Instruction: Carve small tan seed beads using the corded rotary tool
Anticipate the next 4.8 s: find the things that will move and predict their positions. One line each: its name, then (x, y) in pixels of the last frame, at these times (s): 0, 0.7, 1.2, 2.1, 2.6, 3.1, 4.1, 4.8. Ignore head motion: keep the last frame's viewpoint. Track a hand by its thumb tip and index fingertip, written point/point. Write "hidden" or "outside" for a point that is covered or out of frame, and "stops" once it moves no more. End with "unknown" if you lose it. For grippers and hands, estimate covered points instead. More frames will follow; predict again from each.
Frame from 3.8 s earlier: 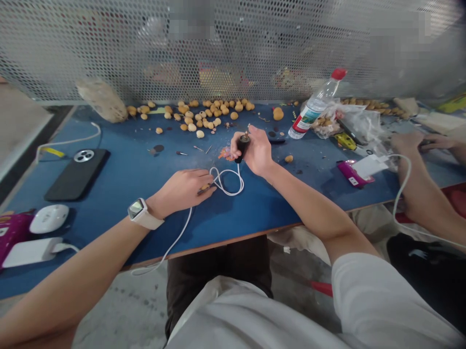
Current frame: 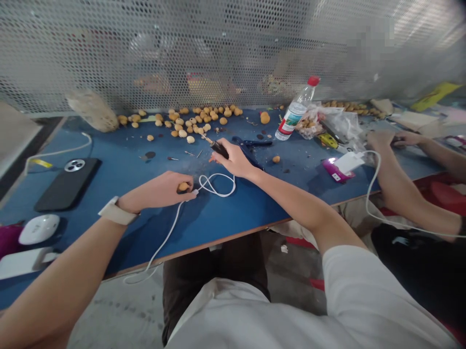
black corded rotary tool: (218, 149) (220, 147) (219, 150) (225, 144) (261, 124) (277, 122) (281, 121) (280, 120)
small tan seed bead: (183, 186) (183, 187) (185, 159) (184, 158) (194, 187) stops
left hand: (198, 194)/(183, 195) (198, 192)/(181, 197) (185, 166)/(189, 165) (186, 165)/(185, 160) (199, 194)/(191, 194) (199, 194)/(187, 195) (197, 193)/(184, 195) (194, 195)/(185, 196)
right hand: (209, 153)/(213, 152) (208, 148)/(213, 149) (208, 151)/(212, 153) (216, 141)/(220, 150) (239, 111)/(255, 129) (259, 109)/(273, 124) (262, 111)/(277, 123) (265, 115)/(276, 125)

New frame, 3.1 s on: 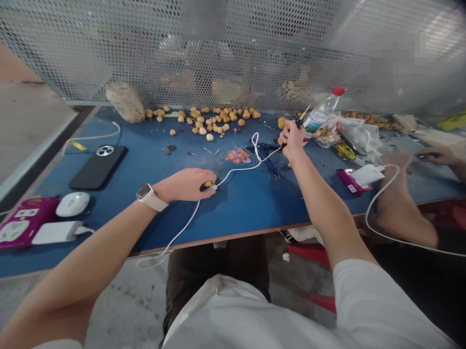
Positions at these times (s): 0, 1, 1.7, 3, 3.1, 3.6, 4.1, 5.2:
black corded rotary tool: (296, 127) (299, 126) (299, 126) (300, 126) (300, 126) (299, 126) (296, 125) (244, 153)
right hand: (279, 113)/(291, 129) (281, 115)/(296, 129) (284, 119)/(294, 130) (283, 118)/(295, 129) (283, 119)/(294, 129) (282, 118)/(294, 129) (277, 115)/(291, 129) (229, 158)/(246, 154)

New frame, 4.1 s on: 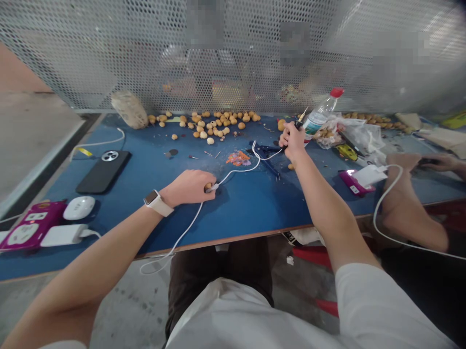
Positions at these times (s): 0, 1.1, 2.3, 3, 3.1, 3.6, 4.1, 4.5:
black corded rotary tool: (296, 127) (244, 156) (240, 162) (236, 167) stops
small tan seed bead: (208, 186) (210, 185) (211, 180) (212, 167) (208, 162) (210, 157) (213, 163) (215, 166)
left hand: (210, 190)/(201, 190) (211, 187)/(206, 191) (221, 186)/(217, 190) (214, 174)/(219, 171) (211, 164)/(217, 163) (217, 159)/(213, 155) (215, 168)/(214, 163) (217, 170)/(217, 165)
right hand: (276, 118)/(291, 131) (230, 161)/(247, 157) (228, 167)/(234, 166) (225, 174)/(222, 165) (226, 173)/(222, 165) (224, 170)/(224, 163) (226, 172)/(227, 166) (227, 173)/(228, 166)

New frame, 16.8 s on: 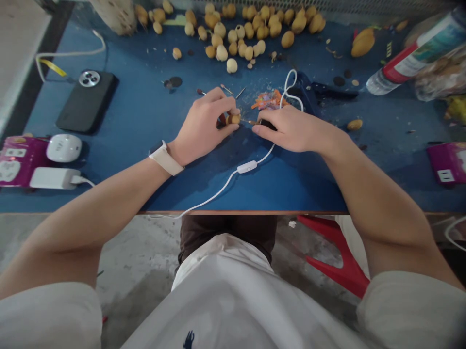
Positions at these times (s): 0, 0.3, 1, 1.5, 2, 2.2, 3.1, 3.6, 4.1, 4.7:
black corded rotary tool: (267, 124) (267, 124) (267, 124) (266, 124) (267, 124) (267, 123) (267, 124) (267, 121) (266, 123) (281, 89)
small tan seed bead: (235, 119) (235, 119) (236, 119) (235, 119) (235, 119) (235, 119) (235, 118) (242, 158) (241, 160) hidden
white cord with inline switch: (247, 167) (247, 167) (247, 167) (247, 167) (247, 167) (247, 167) (247, 167) (247, 167) (246, 166) (227, 122)
left hand: (240, 124)/(235, 121) (239, 124)/(234, 122) (237, 125)/(234, 122) (241, 121)/(234, 120) (234, 124)/(234, 121) (234, 125)/(234, 122) (236, 123)/(235, 121) (245, 162)/(236, 164) (243, 166)/(233, 168) (217, 122)/(218, 126)
right hand: (244, 129)/(255, 135) (244, 129)/(255, 134) (245, 129)/(256, 135) (244, 129)/(257, 135) (246, 129)/(256, 135) (246, 128)/(256, 134) (244, 128)/(258, 135) (246, 125)/(257, 133) (249, 127)/(263, 132) (271, 99)/(270, 92)

